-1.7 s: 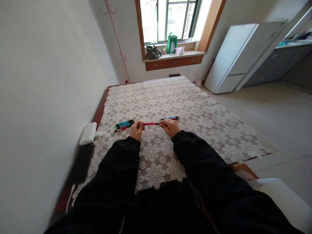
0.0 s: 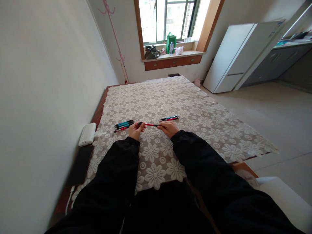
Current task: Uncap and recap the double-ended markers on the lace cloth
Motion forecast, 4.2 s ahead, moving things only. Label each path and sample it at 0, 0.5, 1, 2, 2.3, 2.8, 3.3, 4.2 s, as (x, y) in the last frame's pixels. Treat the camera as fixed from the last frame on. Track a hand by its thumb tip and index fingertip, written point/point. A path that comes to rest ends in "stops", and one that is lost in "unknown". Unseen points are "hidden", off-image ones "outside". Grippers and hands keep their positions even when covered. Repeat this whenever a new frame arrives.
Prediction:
pink and black pen: (148, 125) (149, 125) (155, 126) (166, 122) (166, 122) (168, 122) (170, 120) (170, 120)
pink and black pen: (122, 129) (122, 129) (122, 129) (122, 129) (116, 132) (117, 131) (120, 130) (136, 129)
left hand: (145, 123)/(144, 125) (145, 124)/(144, 124) (153, 131)/(153, 129) (132, 129)/(134, 125) (131, 128)/(134, 125) (132, 129)/(134, 125) (134, 129)/(137, 126) (144, 125)/(148, 125)
right hand: (157, 127)/(158, 129) (157, 126)/(158, 130) (159, 124)/(157, 124) (168, 122)/(165, 121) (169, 122)/(165, 122) (169, 121)/(168, 122) stops

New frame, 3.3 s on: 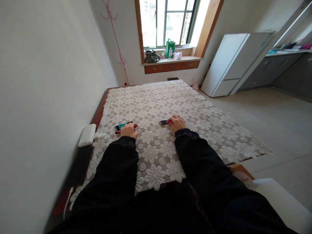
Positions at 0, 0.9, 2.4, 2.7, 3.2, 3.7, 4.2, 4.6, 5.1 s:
pink and black pen: (122, 131) (138, 128) (155, 126) (156, 126) (156, 127) (158, 128) (156, 130) stops
left hand: (134, 131)/(137, 127) (144, 127)/(147, 127) (146, 128)/(145, 126) (147, 130)/(146, 128) (148, 132)/(148, 130) (150, 132)/(151, 131) (152, 134)/(153, 133) (152, 134)/(149, 139) (151, 133)/(149, 140)
right hand: (169, 122)/(168, 122) (170, 122)/(167, 123) (159, 129)/(158, 127) (160, 129)/(158, 127) (160, 129)/(159, 129) (156, 132)/(158, 133) (155, 134)/(157, 135) (155, 136)/(157, 137) (154, 135)/(154, 134)

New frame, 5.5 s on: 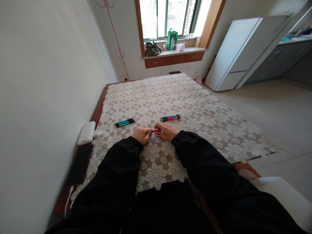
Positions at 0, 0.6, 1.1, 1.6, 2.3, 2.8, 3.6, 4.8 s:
pink and black pen: (156, 130) (157, 131) (158, 130) (162, 126) (161, 127) (164, 126) (164, 127) (161, 130)
black pen cap: hidden hidden (153, 131) (150, 126) (146, 124) (148, 125) (147, 126) hidden
left hand: (152, 130)/(150, 137) (152, 130)/(150, 137) (151, 130)/(150, 136) (144, 130)/(151, 126) (142, 127)/(147, 125) (146, 128)/(151, 125) (145, 129)/(149, 127) (150, 132)/(150, 131)
right hand: (156, 132)/(155, 129) (155, 132)/(156, 131) (157, 131)/(156, 130) (162, 125)/(160, 126) (161, 127)/(159, 129) (163, 125)/(160, 124) (163, 124)/(161, 126) (158, 130)/(157, 129)

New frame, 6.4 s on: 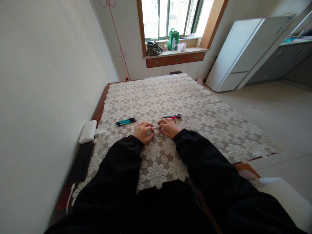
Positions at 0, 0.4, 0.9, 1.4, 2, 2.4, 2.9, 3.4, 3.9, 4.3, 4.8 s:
left hand: (154, 134)/(154, 133) (148, 130)/(151, 128) (147, 128)/(149, 127) (150, 132)/(150, 131) (152, 131)/(151, 130) (155, 134)/(153, 133) (153, 132)/(152, 132) (147, 130)/(149, 127) stops

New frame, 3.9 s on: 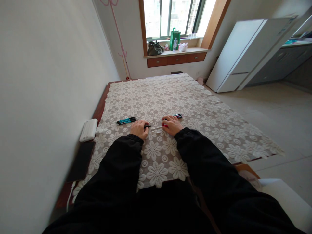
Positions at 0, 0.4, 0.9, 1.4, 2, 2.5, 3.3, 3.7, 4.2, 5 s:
pink and black pen: (165, 126) (165, 126) (163, 130) (162, 137) (160, 137) (159, 135) (157, 134) (157, 135) (157, 134) (158, 132)
right hand: (162, 127)/(162, 126) (162, 126)/(162, 126) (160, 132)/(160, 132) (160, 131)/(159, 132) (157, 132)/(157, 132) (157, 136)/(158, 135) (159, 134)/(159, 134) (158, 135)/(157, 134) (158, 134)/(158, 134) (160, 132)/(159, 132)

